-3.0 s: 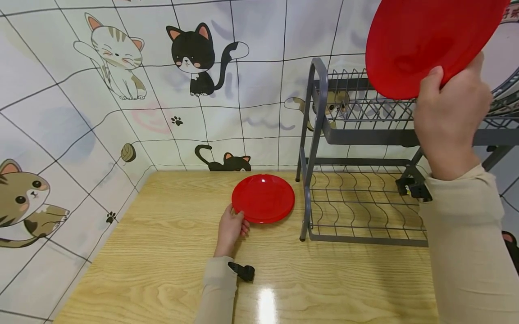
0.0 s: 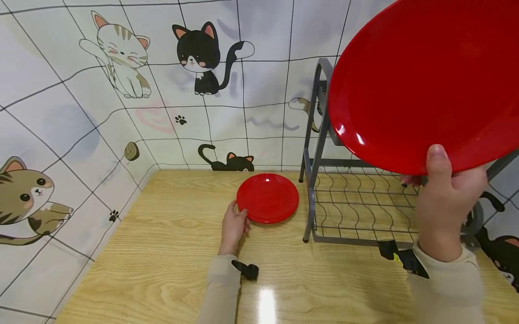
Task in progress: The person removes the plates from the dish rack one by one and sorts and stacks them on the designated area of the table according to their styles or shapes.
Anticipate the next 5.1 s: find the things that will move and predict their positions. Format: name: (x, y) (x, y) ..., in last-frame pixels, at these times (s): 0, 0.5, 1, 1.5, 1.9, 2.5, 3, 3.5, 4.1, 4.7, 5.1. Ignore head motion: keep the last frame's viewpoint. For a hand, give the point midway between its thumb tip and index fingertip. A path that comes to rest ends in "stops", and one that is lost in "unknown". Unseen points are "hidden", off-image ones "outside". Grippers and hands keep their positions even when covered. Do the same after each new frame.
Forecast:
red round plate: hidden (416, 115) (396, 136) (377, 149) (352, 162) (316, 185) (307, 191) (303, 189) (299, 187) (284, 181) (278, 181)
left hand: (245, 204) (244, 203) (256, 199) (264, 195) (272, 197) (275, 211) (274, 206) (271, 203) (266, 197) (255, 193) (251, 193)

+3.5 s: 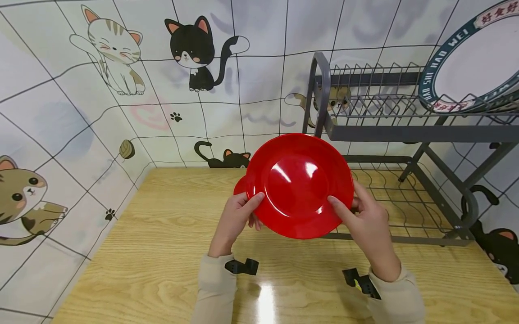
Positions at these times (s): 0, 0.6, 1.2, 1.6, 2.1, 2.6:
red round plate: (299, 185) (295, 183) (280, 178) (275, 177) (266, 173) (263, 173)
left hand: (267, 200) (263, 194) (252, 190) (248, 190) (242, 187) (241, 186)
right hand: (338, 190) (337, 185) (345, 182) (364, 180) (410, 177) (430, 172)

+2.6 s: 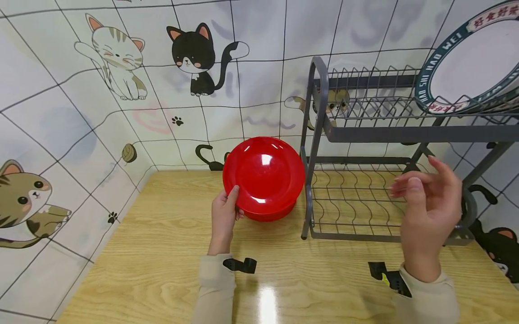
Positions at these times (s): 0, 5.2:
red round plate: (264, 175) (265, 194)
left hand: (242, 188) (250, 204)

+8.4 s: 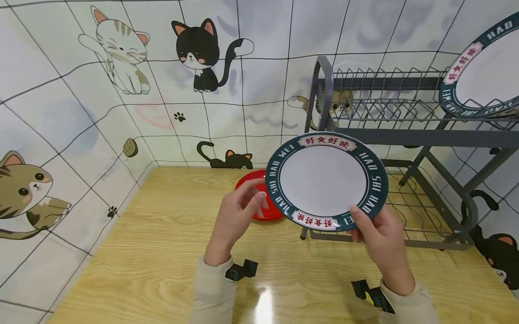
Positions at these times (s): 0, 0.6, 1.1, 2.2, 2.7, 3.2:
white plate with teal lettered rim: (324, 181) (307, 202) (302, 204) (294, 207) (290, 204) (279, 196)
left hand: (269, 189) (268, 196) (269, 197) (264, 195) (261, 194) (250, 191)
right hand: (356, 207) (348, 208) (343, 208) (334, 203) (339, 200) (352, 196)

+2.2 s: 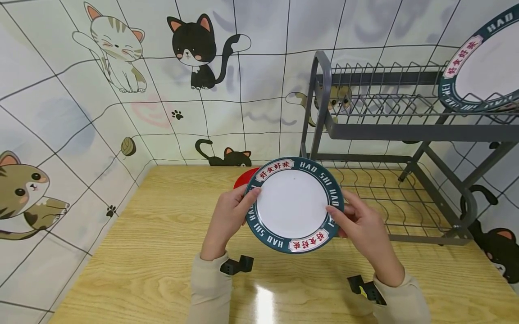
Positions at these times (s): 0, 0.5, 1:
white plate with teal lettered rim: (293, 204) (289, 202) (278, 194)
left hand: (263, 193) (260, 192) (249, 189)
right hand: (333, 200) (338, 197) (351, 192)

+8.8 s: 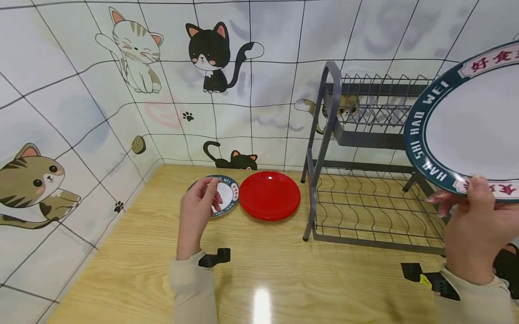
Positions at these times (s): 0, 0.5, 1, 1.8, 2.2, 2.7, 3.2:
white plate with teal lettered rim: (485, 124) hidden hidden (341, 180) (318, 197) (313, 210) (310, 215)
left hand: (221, 182) (240, 182) (249, 180) (273, 189) (276, 203) (277, 208) (277, 210)

